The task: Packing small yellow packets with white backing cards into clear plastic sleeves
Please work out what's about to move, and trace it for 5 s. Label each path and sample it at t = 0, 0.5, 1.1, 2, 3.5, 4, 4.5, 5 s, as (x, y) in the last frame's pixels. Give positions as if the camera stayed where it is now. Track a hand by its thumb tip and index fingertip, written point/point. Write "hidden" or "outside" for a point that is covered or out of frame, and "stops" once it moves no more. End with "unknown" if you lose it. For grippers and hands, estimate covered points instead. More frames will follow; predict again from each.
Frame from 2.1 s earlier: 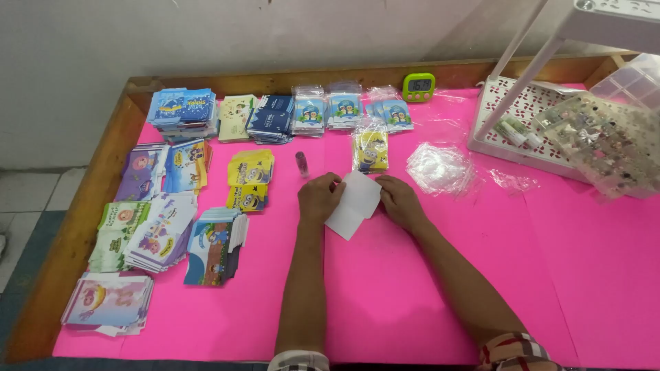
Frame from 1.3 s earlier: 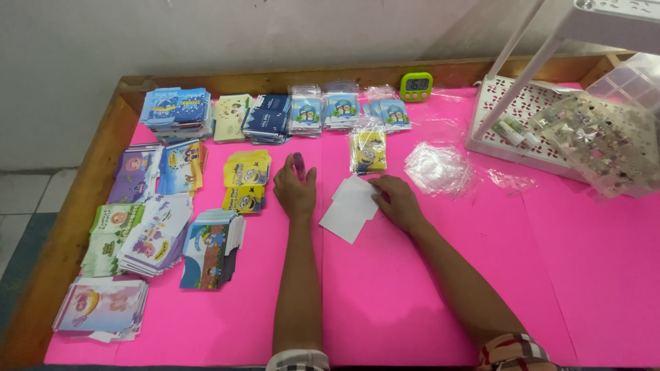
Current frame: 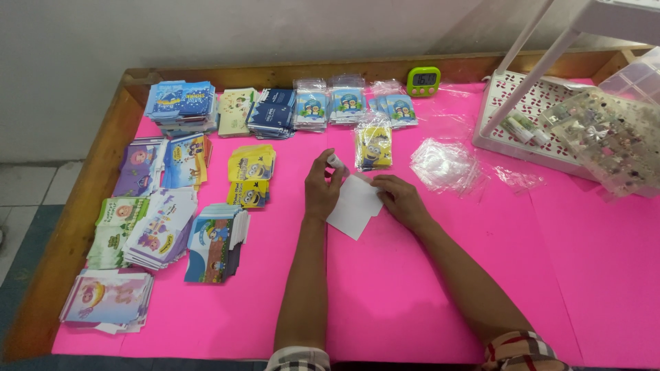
yellow Minion paper packet with white inside: (356, 206) (357, 207) (356, 206) (354, 206) (353, 206) (354, 210) (357, 217) (361, 220)
glue stick: (338, 165) (349, 162) (354, 164) (348, 168) (336, 184) (333, 185) (335, 181) (360, 178)
left hand: (340, 168)/(332, 152) (349, 169)/(349, 148) (349, 169)/(353, 152) (344, 172)/(351, 157) (337, 182)/(343, 169) (330, 183)/(334, 166) (334, 180)/(331, 164) (363, 182)/(360, 166)
right hand: (380, 191)/(371, 182) (380, 192)/(370, 190) (379, 193)/(371, 191) (367, 206)/(370, 191) stops

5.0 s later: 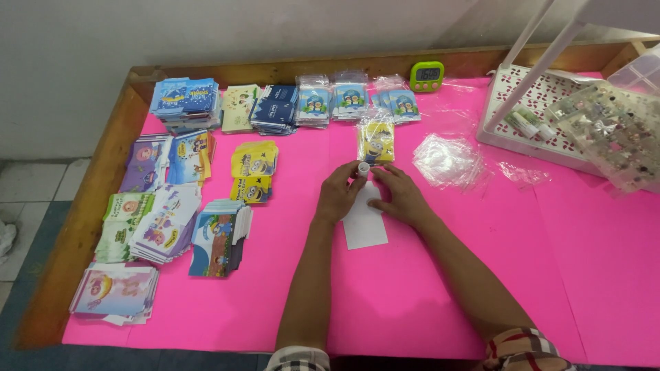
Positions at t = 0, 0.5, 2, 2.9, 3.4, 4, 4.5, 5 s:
glue stick: (362, 173) (374, 172) (346, 175) (340, 173) (323, 167) (304, 160) (311, 162) (310, 162)
left hand: (364, 178)/(362, 162) (375, 177)/(373, 163) (347, 184)/(348, 169) (340, 183)/(341, 170) (323, 170)/(317, 147) (314, 164)/(305, 159) (320, 172)/(308, 163) (319, 173)/(307, 163)
right hand: (370, 203)/(372, 169) (364, 201)/(369, 167) (370, 204)/(371, 177) (370, 203)/(371, 183) (370, 202)/(368, 172) (370, 202)/(368, 171) (370, 202)/(368, 171) (370, 202)/(367, 191)

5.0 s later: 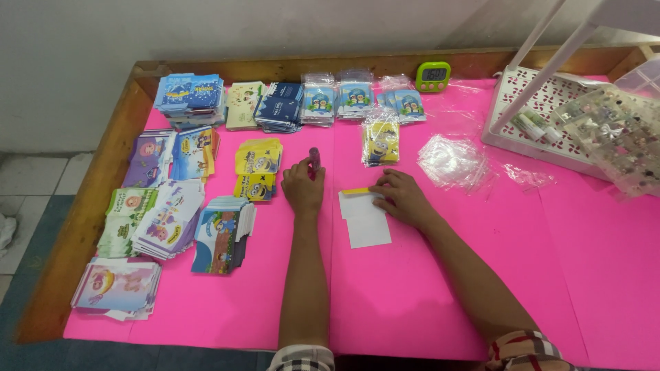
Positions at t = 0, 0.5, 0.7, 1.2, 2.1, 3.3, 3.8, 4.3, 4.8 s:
yellow Minion paper packet with white inside: (365, 216) (366, 217) (366, 218) (365, 218) (357, 212) stops
left hand: (323, 172)/(311, 161) (320, 174)/(309, 160) (320, 176)/(307, 167) (337, 190)/(328, 185) (343, 189)/(341, 188) (358, 191)/(353, 181) (359, 192)/(359, 189) (359, 190)/(359, 186) (351, 187)/(352, 184)
right hand: (373, 202)/(371, 190) (373, 201)/(362, 191) (368, 202)/(357, 193) (368, 203)/(353, 195) (375, 201)/(364, 187) (371, 195)/(369, 193) (371, 194)/(365, 186) stops

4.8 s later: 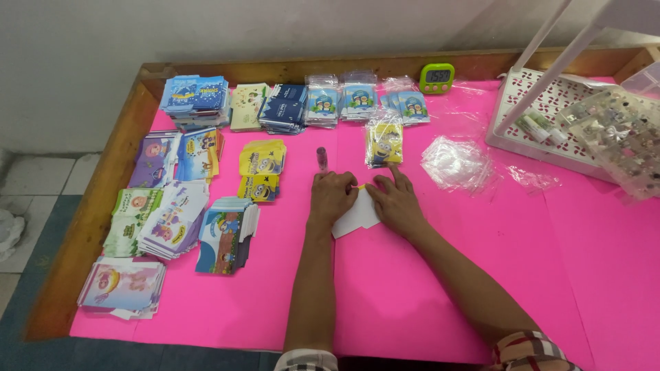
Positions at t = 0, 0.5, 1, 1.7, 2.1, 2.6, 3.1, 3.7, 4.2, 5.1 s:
yellow Minion paper packet with white inside: (357, 212) (354, 212) (352, 213) (349, 207) (354, 206) (370, 205) stops
left hand: (354, 189)/(355, 186) (345, 190)/(348, 188) (343, 190)/(347, 186) (335, 180)/(336, 178) (335, 177)/(343, 178) (351, 189)/(353, 181) (357, 196)/(360, 186) (358, 199)/(360, 188) (356, 196)/(359, 186) (362, 226)/(367, 184)
right hand: (377, 199)/(366, 187) (368, 203)/(366, 186) (369, 203)/(357, 190) (367, 206)/(357, 190) (367, 206)/(355, 191) (384, 196)/(373, 174) (383, 204)/(374, 172) (389, 205)/(378, 177) (378, 210)/(373, 185) (377, 209)/(373, 186)

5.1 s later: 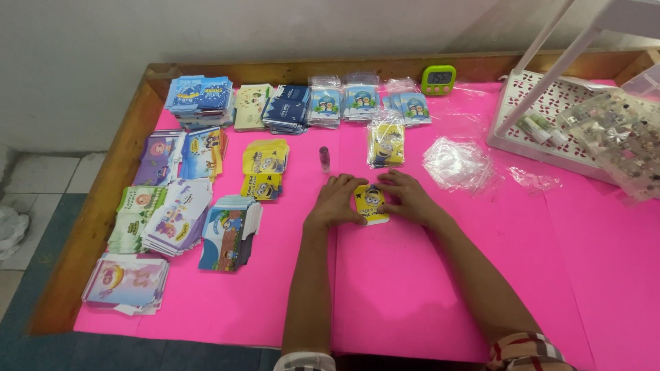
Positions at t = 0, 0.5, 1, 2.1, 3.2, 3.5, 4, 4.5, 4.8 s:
yellow Minion paper packet with white inside: (370, 204) (370, 205) (370, 208) (372, 197) (371, 195) (374, 194) (376, 193) (368, 174) (368, 173)
clear plastic sleeve: hidden hidden hidden hidden (404, 179) (400, 181) (404, 194) (395, 204) (399, 210)
left hand: (363, 225)/(368, 183) (365, 214)/(364, 178) (368, 201)/(364, 192) (364, 191)/(359, 188) (369, 181)/(369, 177) (372, 183)/(372, 177) (370, 180)/(370, 175) (360, 180)/(348, 155) (360, 174)/(346, 164)
right hand: (377, 209)/(374, 186) (379, 211)/(377, 182) (375, 210)/(375, 181) (435, 175)/(433, 171) (417, 174)/(419, 157) (422, 180)/(406, 162) (411, 174)/(409, 166) (394, 190)/(392, 182) (391, 194)/(392, 187)

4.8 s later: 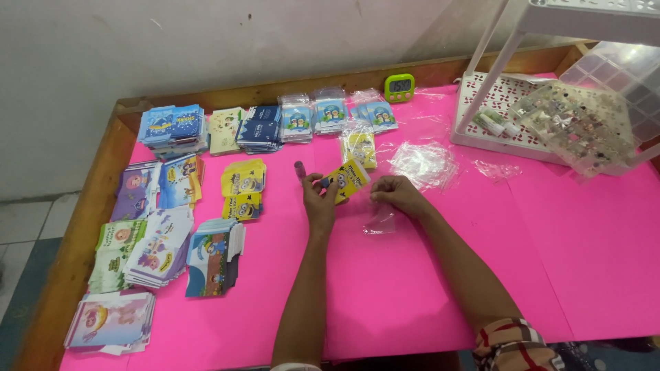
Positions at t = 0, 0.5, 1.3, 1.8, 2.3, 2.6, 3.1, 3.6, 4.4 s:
yellow Minion paper packet with white inside: (344, 181) (360, 185) (359, 186) (360, 188) (359, 188) (351, 187) (358, 190) (352, 184) (342, 173)
left hand: (337, 184)/(323, 175) (350, 187)/(347, 180) (353, 186)/(346, 171) (364, 189)/(363, 188) (361, 190)/(362, 191) (349, 183)/(351, 188) (364, 192)/(360, 192) (365, 189)/(355, 188) (337, 184)/(335, 168)

